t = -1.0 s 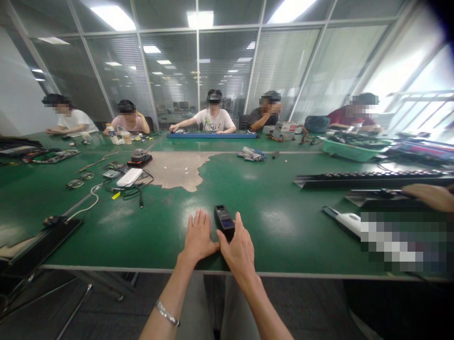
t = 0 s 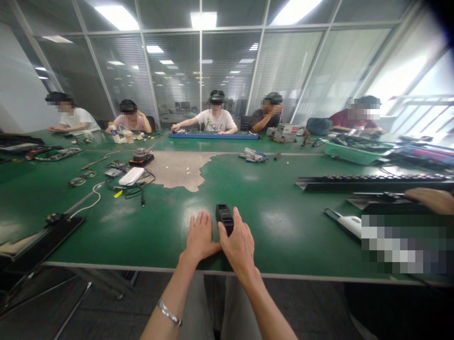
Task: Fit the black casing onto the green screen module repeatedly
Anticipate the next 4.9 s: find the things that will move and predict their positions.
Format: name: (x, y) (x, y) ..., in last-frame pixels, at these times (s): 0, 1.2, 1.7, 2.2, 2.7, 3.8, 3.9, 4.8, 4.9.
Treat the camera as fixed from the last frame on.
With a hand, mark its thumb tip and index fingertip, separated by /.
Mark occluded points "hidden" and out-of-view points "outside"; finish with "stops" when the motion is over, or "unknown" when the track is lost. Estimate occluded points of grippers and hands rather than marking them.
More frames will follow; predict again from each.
black plastic casing: (226, 220) (248, 221) (247, 221) (231, 213) (224, 217) (225, 222) (225, 221) (238, 207) (245, 207)
left hand: (221, 240)/(210, 215) (231, 244)/(212, 215) (231, 244)/(212, 215) (229, 244)/(211, 215) (220, 240)/(210, 214) (218, 238)/(210, 212) (218, 238)/(210, 212) (228, 242)/(212, 215) (230, 244)/(212, 215)
right hand: (223, 223)/(236, 207) (245, 228)/(263, 215) (246, 228)/(259, 215) (231, 218)/(243, 204) (223, 222)/(232, 209) (222, 228)/(235, 213) (221, 228)/(235, 214) (235, 216)/(250, 202) (243, 216)/(259, 202)

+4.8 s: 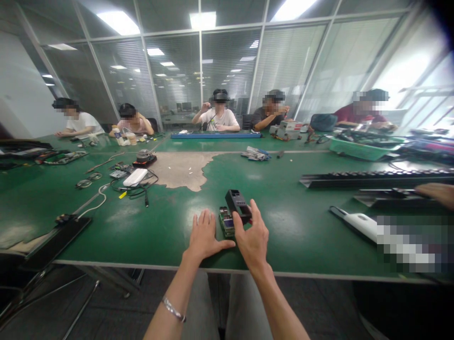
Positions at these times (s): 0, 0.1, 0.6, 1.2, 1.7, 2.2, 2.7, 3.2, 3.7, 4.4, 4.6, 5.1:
black plastic casing: (239, 206) (247, 206) (251, 220) (250, 220) (250, 218) (227, 215) (226, 220) (227, 220) (240, 207) (253, 219) stops
right hand: (237, 215)/(252, 201) (244, 214)/(260, 201) (250, 225)/(264, 212) (247, 228)/(261, 213) (247, 222)/(263, 211) (225, 222)/(239, 205) (224, 228)/(238, 212) (224, 226)/(239, 211) (237, 213)/(252, 201) (250, 226)/(265, 213) stops

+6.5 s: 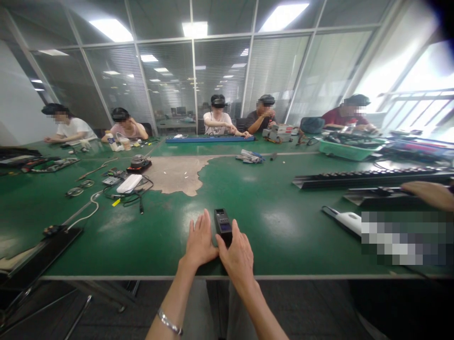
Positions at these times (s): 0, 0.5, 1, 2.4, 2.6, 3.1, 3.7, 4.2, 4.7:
black plastic casing: (223, 225) (223, 225) (240, 209) (247, 223) (247, 223) (225, 219) (223, 222) stops
left hand: (216, 243)/(207, 212) (218, 241)/(207, 212) (229, 248)/(210, 217) (228, 244)/(213, 219) (229, 245)/(212, 218) (226, 248)/(207, 216) (221, 243)/(205, 212) (218, 241)/(206, 212) (217, 242)/(210, 219)
right hand: (221, 235)/(235, 220) (220, 230)/(237, 213) (238, 214)/(257, 201) (244, 231)/(262, 216) (244, 227)/(263, 214) (223, 224)/(239, 208) (222, 228)/(235, 211) (222, 233)/(234, 215) (220, 232)/(236, 214)

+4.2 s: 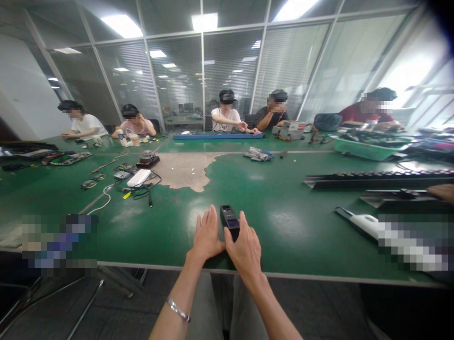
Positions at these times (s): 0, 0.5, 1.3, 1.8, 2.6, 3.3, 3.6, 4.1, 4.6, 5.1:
black plastic casing: (230, 221) (230, 221) (251, 210) (253, 220) (253, 221) (233, 212) (229, 216) (230, 220) (230, 220) (240, 208)
left hand: (225, 237)/(214, 207) (224, 237)/(217, 215) (236, 240)/(219, 216) (236, 239)/(219, 216) (234, 237)/(219, 215) (232, 241)/(216, 210) (227, 238)/(214, 209) (223, 236)/(214, 208) (224, 236)/(214, 208) (233, 241)/(216, 211)
right hand: (230, 229)/(243, 212) (228, 228)/(244, 211) (247, 217)/(266, 203) (251, 226)/(269, 213) (249, 229)/(268, 215) (232, 217)/(248, 202) (228, 222)/(243, 205) (229, 230)/(242, 213) (226, 228)/(245, 211) (239, 215)/(256, 200)

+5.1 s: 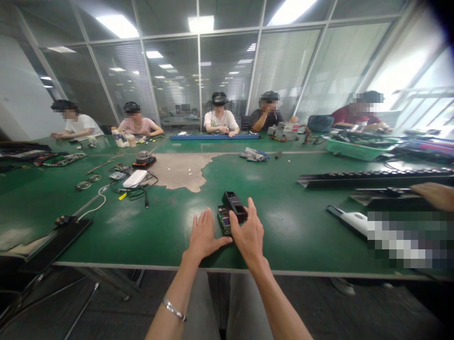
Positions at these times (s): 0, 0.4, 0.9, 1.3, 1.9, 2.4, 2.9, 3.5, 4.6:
black plastic casing: (236, 207) (248, 216) (249, 217) (249, 218) (227, 213) (224, 218) (224, 218) (225, 217) (244, 219)
left hand: (229, 239)/(212, 211) (232, 240)/(214, 215) (232, 238)/(217, 215) (230, 236)/(218, 215) (226, 239)/(217, 216) (221, 236)/(212, 212) (220, 236)/(212, 211) (222, 237)/(212, 210) (230, 237)/(217, 215)
right hand: (234, 213)/(251, 199) (247, 221)/(263, 207) (246, 224)/(264, 212) (247, 223)/(264, 211) (226, 217)/(242, 201) (223, 223)/(237, 205) (221, 225)/(239, 207) (223, 222)/(239, 206) (239, 225)/(259, 211)

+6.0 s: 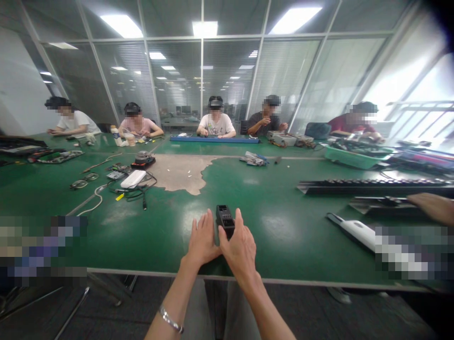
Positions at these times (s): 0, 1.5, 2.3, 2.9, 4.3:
black plastic casing: (226, 221) (228, 220) (246, 224) (246, 225) (225, 224)
left hand: (222, 241)/(210, 212) (228, 247)/(211, 210) (235, 250)/(217, 219) (231, 242)/(218, 219) (222, 242)/(211, 212)
right hand: (224, 227)/(239, 209) (227, 223)/(242, 207) (244, 231)/(260, 217) (243, 232)/(260, 218) (223, 231)/(237, 213)

